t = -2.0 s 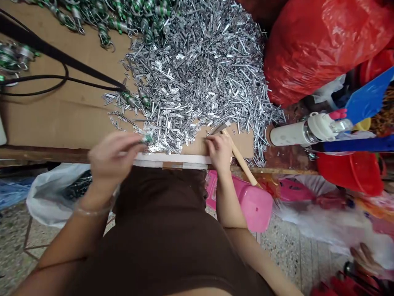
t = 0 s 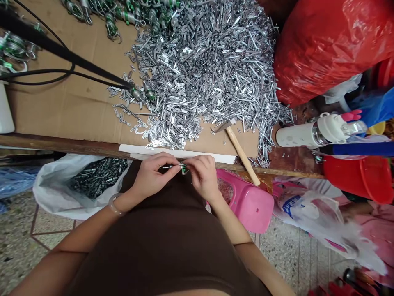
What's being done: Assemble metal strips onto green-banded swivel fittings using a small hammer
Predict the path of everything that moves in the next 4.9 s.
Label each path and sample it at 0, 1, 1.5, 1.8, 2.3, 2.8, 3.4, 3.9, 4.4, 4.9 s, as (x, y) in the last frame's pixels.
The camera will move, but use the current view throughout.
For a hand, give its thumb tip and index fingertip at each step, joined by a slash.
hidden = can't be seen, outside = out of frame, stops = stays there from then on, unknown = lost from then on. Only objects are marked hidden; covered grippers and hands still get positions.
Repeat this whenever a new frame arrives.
small wooden-handled hammer: (239, 149) (239, 149) (239, 149) (239, 149) (239, 149) (240, 150) (209, 173) (230, 155) (245, 143) (245, 143)
right hand: (189, 166)/(183, 165) (199, 147)/(196, 148) (197, 149)/(192, 150) (189, 158)/(184, 156) (185, 162)/(187, 164) (225, 133)/(230, 127) (201, 172)/(195, 164) unknown

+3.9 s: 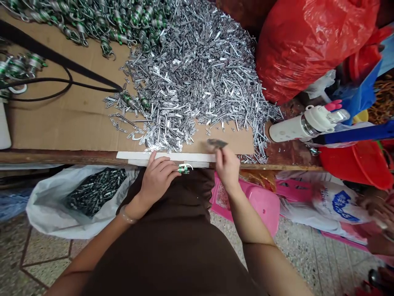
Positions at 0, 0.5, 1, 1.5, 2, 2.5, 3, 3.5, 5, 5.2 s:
small wooden-handled hammer: (227, 153) (240, 141) (240, 141) (240, 141) (240, 141) (240, 141) (240, 141) (240, 141) (220, 171) (209, 181)
green-banded swivel fitting: (183, 169) (182, 168) (177, 163) (175, 187) (167, 196) (177, 170) stops
left hand: (179, 170)/(178, 171) (177, 172)/(180, 170) (171, 169)/(174, 166) (166, 186)/(169, 186) (163, 198)/(165, 198) (172, 172)/(176, 166) (174, 170)/(178, 164) (172, 171)/(175, 169) stops

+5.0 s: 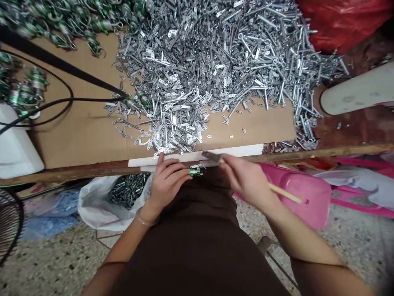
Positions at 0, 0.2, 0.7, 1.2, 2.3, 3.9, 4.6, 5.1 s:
small wooden-handled hammer: (246, 175) (232, 187) (236, 180) (271, 135) (263, 132) (263, 132) (269, 131) (216, 177)
right hand: (225, 167)/(214, 159) (209, 178)/(203, 168) (221, 164)/(216, 158) (231, 113)/(224, 113) (200, 174)/(198, 172) (199, 162)/(189, 161) (248, 116)/(255, 112) (213, 175)/(202, 167)

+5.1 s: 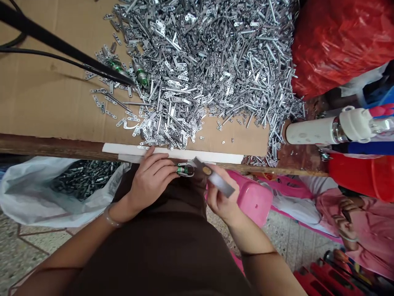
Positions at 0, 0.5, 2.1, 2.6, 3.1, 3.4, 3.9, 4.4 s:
small wooden-handled hammer: (215, 181) (241, 142) (251, 144) stops
green-banded swivel fitting: (118, 68) (118, 68) (111, 66) (173, 159) (185, 179) (191, 176) (189, 174) (185, 178)
left hand: (177, 172)/(177, 171) (177, 172)/(178, 172) (118, 84)/(132, 79) (168, 164)/(168, 164) (182, 177)/(189, 172) (182, 173)/(185, 170) (182, 173)/(184, 171) (176, 177)/(183, 175)
right hand: (206, 178)/(195, 168) (236, 143)/(234, 135) (211, 155)/(209, 151) (205, 158)/(201, 156) (194, 179)/(188, 177) (197, 176)/(196, 170) (192, 172)/(190, 168) (189, 172)/(187, 176)

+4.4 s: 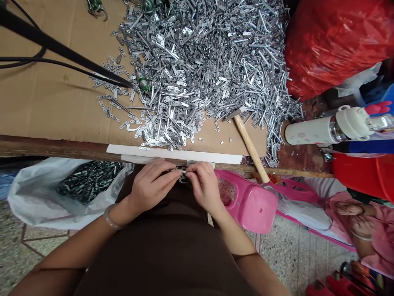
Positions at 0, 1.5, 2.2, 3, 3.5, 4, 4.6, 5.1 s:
green-banded swivel fitting: (183, 174) (184, 170) (183, 179) (184, 166) (187, 175) (188, 177) (183, 171) (184, 168)
left hand: (175, 176)/(182, 173) (178, 169)/(184, 167) (179, 184)/(184, 173) (176, 172)/(182, 168) (180, 175)/(185, 173) (182, 176)/(184, 176) (176, 172)/(184, 167) (176, 171)/(180, 170)
right hand: (188, 171)/(186, 175) (188, 170)/(188, 174) (193, 180)/(188, 182) (201, 144)/(200, 146) (193, 185)/(191, 178) (194, 175)/(189, 175) (188, 165)/(187, 166) (208, 129)/(203, 131)

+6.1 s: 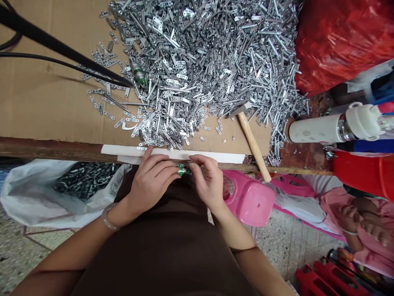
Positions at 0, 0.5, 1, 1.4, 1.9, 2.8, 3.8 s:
small wooden-handled hammer: (251, 141) (251, 141) (217, 177) (221, 182) (260, 147) stops
left hand: (177, 172)/(179, 171) (177, 172)/(179, 172) (178, 172)/(179, 171) (178, 172)/(180, 171) (175, 178)/(185, 180) (181, 176)/(186, 176) (172, 172)/(176, 170)

